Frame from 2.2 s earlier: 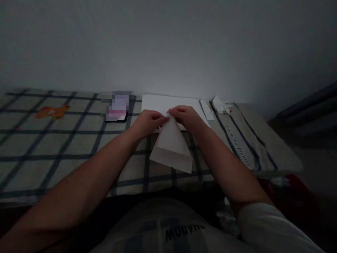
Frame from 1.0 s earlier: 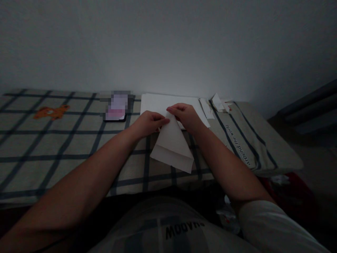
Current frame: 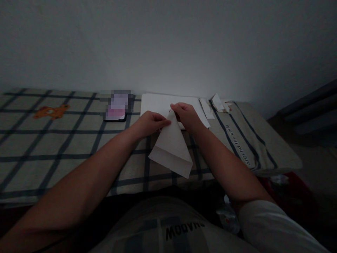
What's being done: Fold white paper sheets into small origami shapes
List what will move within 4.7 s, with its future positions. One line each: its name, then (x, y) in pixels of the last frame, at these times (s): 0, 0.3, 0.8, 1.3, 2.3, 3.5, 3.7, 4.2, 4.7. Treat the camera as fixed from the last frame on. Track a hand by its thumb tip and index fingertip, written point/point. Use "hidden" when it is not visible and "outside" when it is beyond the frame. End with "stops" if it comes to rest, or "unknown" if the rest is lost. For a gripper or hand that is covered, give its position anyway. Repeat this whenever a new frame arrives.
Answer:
white folded paper sheet: (171, 148) (171, 148) (173, 145) (171, 139) (169, 135) (169, 123) (169, 121) (169, 119) (168, 117)
left hand: (171, 124)/(167, 128) (171, 124)/(166, 128) (170, 122)/(166, 127) (167, 116)/(165, 120) (165, 117)/(162, 121) (165, 115)/(159, 121) (164, 116)/(157, 123) (162, 113)/(157, 119) (161, 112)/(157, 117)
right hand: (169, 104)/(176, 114) (170, 104)/(172, 114) (170, 103)/(175, 112) (166, 112)/(170, 118) (168, 109)/(170, 112) (174, 106)/(175, 106) (174, 104)/(174, 104) (173, 105)/(175, 105) (171, 107)/(174, 109)

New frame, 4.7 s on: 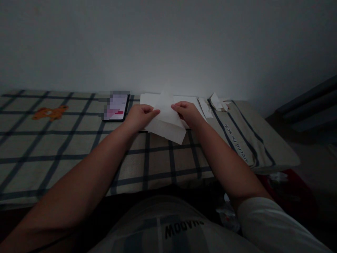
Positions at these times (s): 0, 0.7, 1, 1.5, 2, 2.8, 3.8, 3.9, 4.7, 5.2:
white folded paper sheet: (167, 117) (164, 114) (163, 113) (162, 110) (160, 109) (159, 108) (163, 115) (163, 114) (164, 127) (167, 131)
left hand: (160, 112)/(155, 117) (156, 109)/(152, 115) (156, 108)/(151, 115) (153, 106)/(149, 112) (151, 104)/(148, 109) (149, 102)/(146, 107) (156, 108)/(152, 113) (155, 108)/(152, 112) (159, 111)/(157, 113) (161, 114)/(158, 114)
right hand: (170, 106)/(172, 109) (170, 109)/(171, 111) (170, 108)/(170, 110) (171, 108)/(172, 114) (173, 108)/(173, 113) (171, 110)/(170, 113) (171, 113)/(172, 117) (171, 113)/(170, 115) (168, 115)/(167, 116) (168, 115)/(167, 117)

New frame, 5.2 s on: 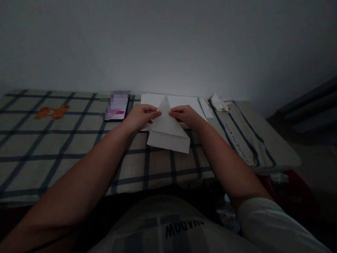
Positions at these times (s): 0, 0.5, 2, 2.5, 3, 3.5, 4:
white folded paper sheet: (168, 131) (169, 136) (171, 143) stops
left hand: (161, 114)/(159, 114) (163, 115)/(159, 116) (164, 113)/(162, 113) (164, 112)/(161, 115) (166, 117)/(160, 120) (166, 117)/(160, 121) (165, 116)/(161, 118)

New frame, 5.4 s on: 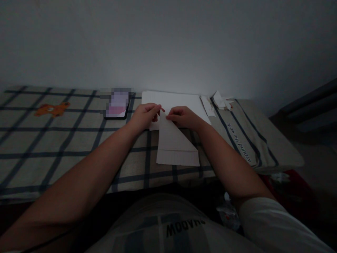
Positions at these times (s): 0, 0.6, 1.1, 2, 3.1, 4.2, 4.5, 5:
white folded paper sheet: (174, 143) (173, 143) (173, 144) (171, 141) (172, 139) (167, 137) (173, 142) (174, 144)
left hand: (162, 106)/(163, 113) (166, 113)/(162, 115) (165, 114)/(161, 117) (161, 107)/(160, 113) (165, 113)/(162, 116) (161, 108)/(156, 113) (166, 115)/(163, 118) (168, 117)/(165, 120)

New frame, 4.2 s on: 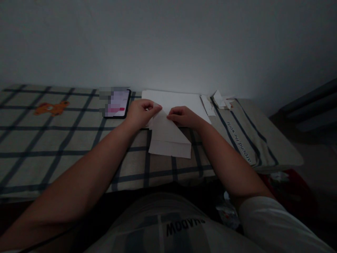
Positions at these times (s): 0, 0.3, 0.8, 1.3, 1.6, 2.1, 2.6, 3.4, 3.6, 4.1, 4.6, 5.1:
white folded paper sheet: (167, 136) (173, 141) (174, 143) (169, 136) (170, 137) stops
left hand: (161, 108)/(156, 113) (166, 115)/(163, 118) (168, 116)/(165, 119) (164, 109)/(160, 112) (165, 111)/(160, 114) (162, 106)/(157, 114) (159, 104)/(158, 106) (160, 104)/(156, 110) (161, 104)/(157, 110) (160, 102)/(155, 111) (161, 103)/(156, 114) (164, 109)/(157, 116)

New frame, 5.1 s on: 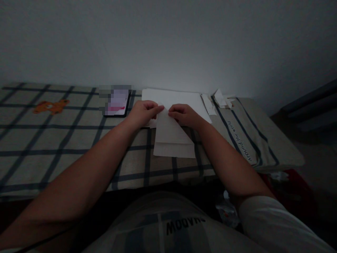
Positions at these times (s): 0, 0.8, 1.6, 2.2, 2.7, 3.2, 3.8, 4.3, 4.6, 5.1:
white folded paper sheet: (172, 136) (166, 130) (172, 108) (169, 95) (165, 105) (161, 102) (159, 108) stops
left hand: (164, 108)/(158, 115) (160, 104)/(154, 109) (161, 109)/(163, 98) (158, 103)/(153, 108) (156, 100)/(154, 99) (152, 98)/(150, 95) (144, 95)/(150, 98) (154, 101)/(148, 84) (154, 96)/(152, 95) (156, 98)/(154, 97)
right hand: (168, 115)/(170, 117) (166, 114)/(171, 118) (174, 103)/(175, 106) (185, 89)/(186, 94) (181, 96)/(183, 98) (180, 98)/(181, 97) (185, 97)/(181, 99) (176, 100)/(178, 91) (176, 101)/(177, 92) (180, 94)/(182, 97)

